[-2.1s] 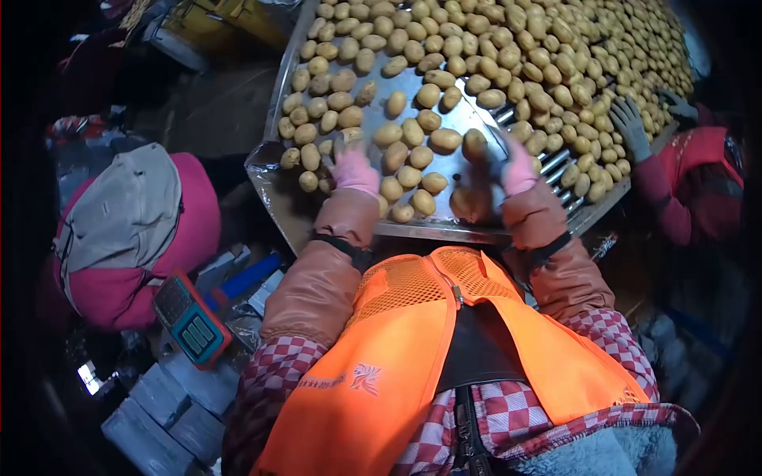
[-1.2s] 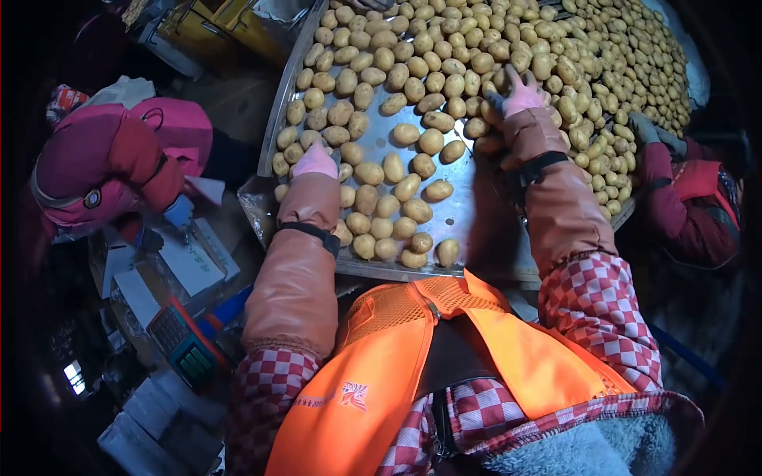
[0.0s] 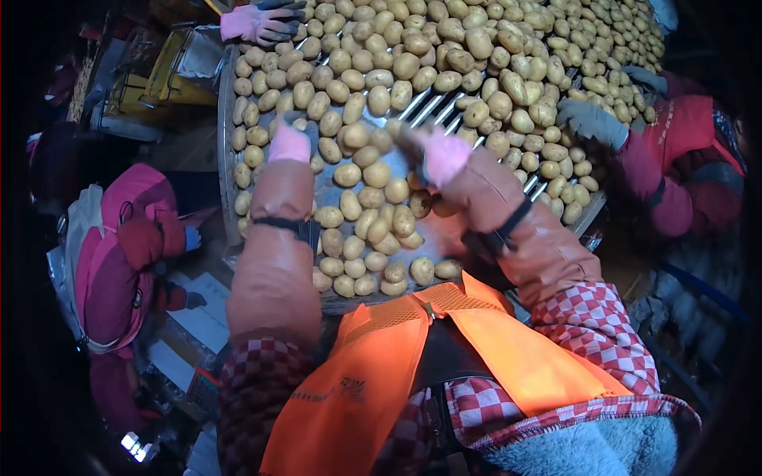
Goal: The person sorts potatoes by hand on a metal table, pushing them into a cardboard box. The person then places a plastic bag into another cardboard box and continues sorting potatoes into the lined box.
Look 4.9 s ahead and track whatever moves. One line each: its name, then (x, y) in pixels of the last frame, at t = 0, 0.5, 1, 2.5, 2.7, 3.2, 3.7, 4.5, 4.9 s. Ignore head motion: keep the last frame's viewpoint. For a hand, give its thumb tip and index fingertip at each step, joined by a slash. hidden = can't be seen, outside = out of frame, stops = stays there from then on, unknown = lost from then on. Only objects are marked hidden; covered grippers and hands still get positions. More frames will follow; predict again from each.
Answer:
pair of round yellow potatoes: hidden (448, 197) (492, 236) hidden hidden hidden hidden hidden hidden
small yellow potato: hidden hidden hidden (490, 273) (488, 274) (527, 305) hidden hidden hidden
left hand: (303, 125)/(295, 112) (361, 81)/(363, 73) (379, 133)/(360, 111) (382, 254)/(372, 235) (319, 267)/(314, 250) (353, 161)/(339, 134) (323, 278)/(308, 255) (332, 222)/(317, 196) (329, 243)/(323, 227)
right hand: (425, 168)/(404, 138) (448, 188)/(423, 168) (510, 213)/(466, 207) (555, 205)/(544, 194) (497, 273)/(499, 261) (534, 305)/(529, 300) (487, 256)/(505, 217) (376, 201)/(368, 177) (385, 300)/(368, 275)

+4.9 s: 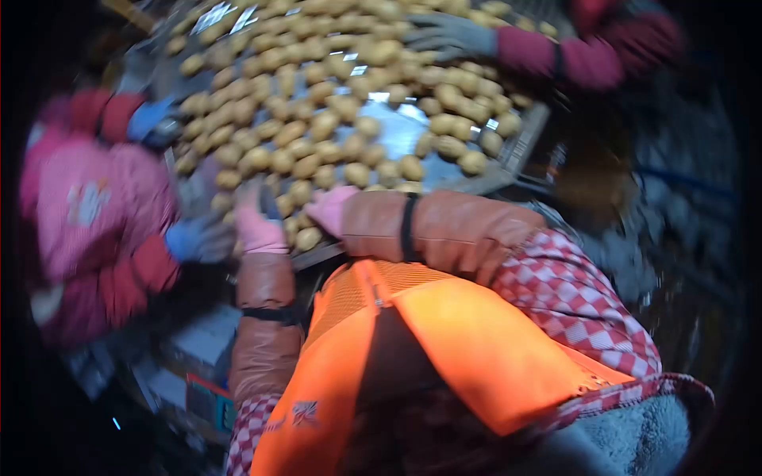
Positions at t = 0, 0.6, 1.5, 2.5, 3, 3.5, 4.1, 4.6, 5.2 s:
oblong yellow potato: hidden hidden hidden (325, 171) (387, 157) hidden hidden hidden hidden
pair of small potatoes: hidden hidden hidden hidden hidden hidden hidden (370, 162) (478, 220)
left hand: (269, 191)/(260, 177) (301, 181)/(284, 158) (254, 248)/(239, 234) (254, 161)/(249, 152) (295, 96)/(281, 74) (288, 213)/(277, 192) (270, 248)/(258, 231) (321, 206)/(315, 180) (302, 118)/(275, 99)
right hand: (340, 236)/(317, 215) (546, 162)/(541, 155) (332, 213)/(310, 174) (338, 185)/(329, 163) (397, 134)/(372, 133) (534, 216)/(534, 201) (388, 178)/(390, 154) (360, 141)/(356, 154) (479, 218)/(469, 202)

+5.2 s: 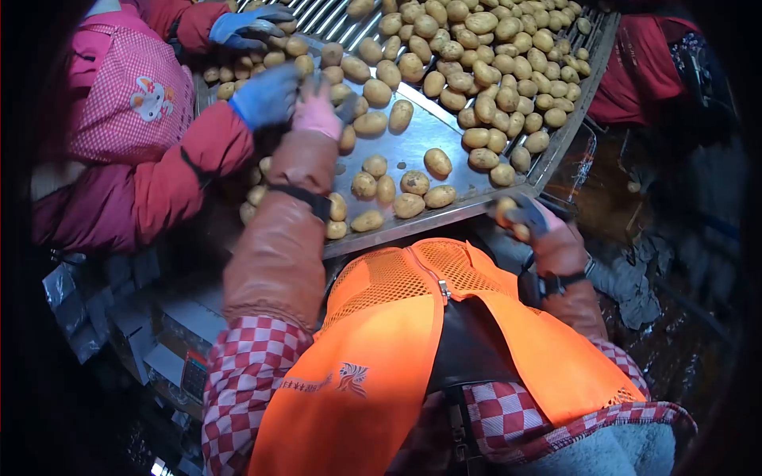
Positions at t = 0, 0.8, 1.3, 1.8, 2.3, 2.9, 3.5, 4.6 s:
left hand: (349, 104)/(325, 82) (367, 204)/(359, 178) (283, 203)/(270, 185) (305, 179)/(289, 158) (339, 193)/(320, 166) (290, 145)/(275, 124) (298, 209)/(282, 196) (241, 185)/(232, 186)
right hand: (513, 217)/(504, 202) (411, 166)/(423, 125) (379, 84)/(388, 54) (387, 132)/(381, 113) (355, 163)/(347, 130) (321, 186)/(306, 158) (372, 186)/(383, 152) (361, 174)/(349, 157)

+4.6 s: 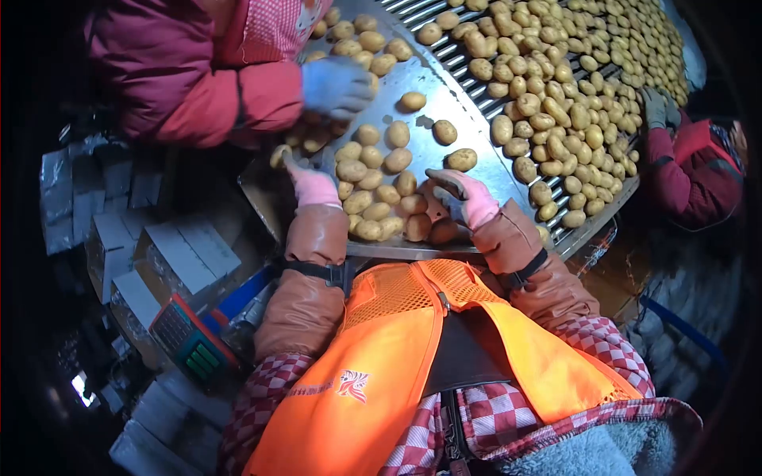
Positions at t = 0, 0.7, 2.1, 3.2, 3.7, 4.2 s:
handful of yellow potatoes: hidden hidden hidden hidden (434, 130) (461, 161)
left hand: (306, 153)/(293, 150) (351, 144)/(337, 140) (395, 230)/(401, 205) (349, 198)/(351, 201) (328, 210)/(328, 217) (355, 182)/(356, 175)
right hand: (437, 193)/(432, 174) (459, 193)/(449, 174) (433, 159)/(426, 143) (436, 152)/(430, 129) (449, 149)/(456, 139) (459, 163)/(455, 151)

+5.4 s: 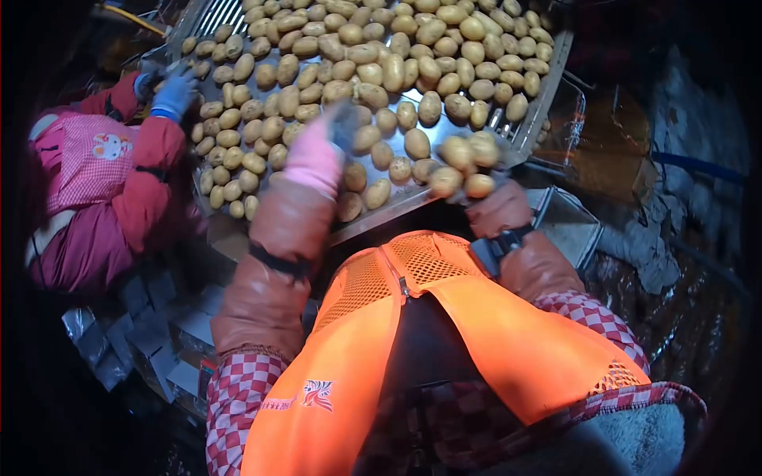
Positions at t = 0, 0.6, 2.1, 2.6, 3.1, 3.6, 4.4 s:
left hand: (343, 117)/(339, 104) (318, 193)/(304, 168) (266, 183)/(252, 167) (310, 208)/(295, 185) (270, 212)/(249, 197) (269, 128)/(251, 110) (279, 224)/(262, 215)
right hand: (486, 140)/(452, 136) (445, 160)/(436, 142) (322, 177)/(294, 166) (363, 72)/(362, 55) (315, 168)/(293, 152) (555, 197)/(558, 189) (291, 156)/(281, 145)

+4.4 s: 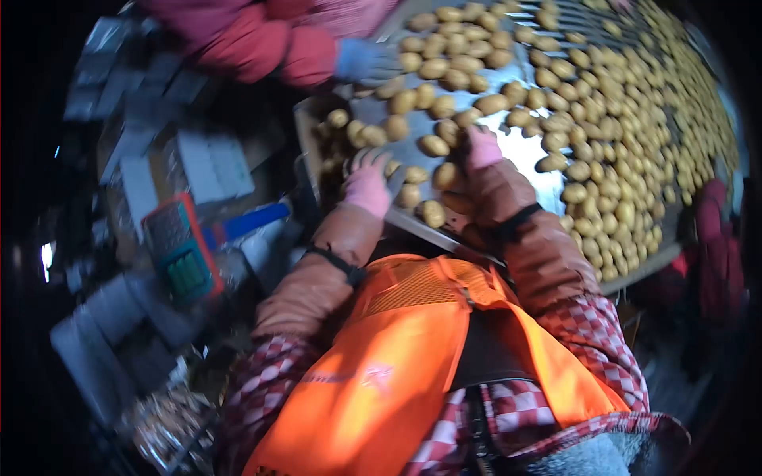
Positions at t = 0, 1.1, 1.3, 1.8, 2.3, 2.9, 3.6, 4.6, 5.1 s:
brown cardboard box: (331, 149) (331, 149) (331, 149) (331, 149) (331, 149) (341, 173) (338, 181) (340, 178) (346, 184)
small handful of potatoes: hidden (522, 228) (534, 309) hidden hidden hidden hidden hidden hidden
left hand: (397, 176)/(392, 153) (431, 218)/(443, 203) (397, 192)/(403, 179) (428, 142)/(444, 116) (358, 188)/(355, 170) (328, 211)/(311, 207) (302, 219)/(299, 212) (368, 215)/(362, 202) (328, 151)/(335, 133)
right hand: (461, 145)/(464, 129) (528, 213)/(521, 206) (542, 301)/(537, 298) (564, 297)/(570, 290) (523, 231)/(522, 219) (451, 236)/(446, 224) (438, 219)/(434, 201) (428, 222)/(423, 206) (380, 259)/(376, 245)

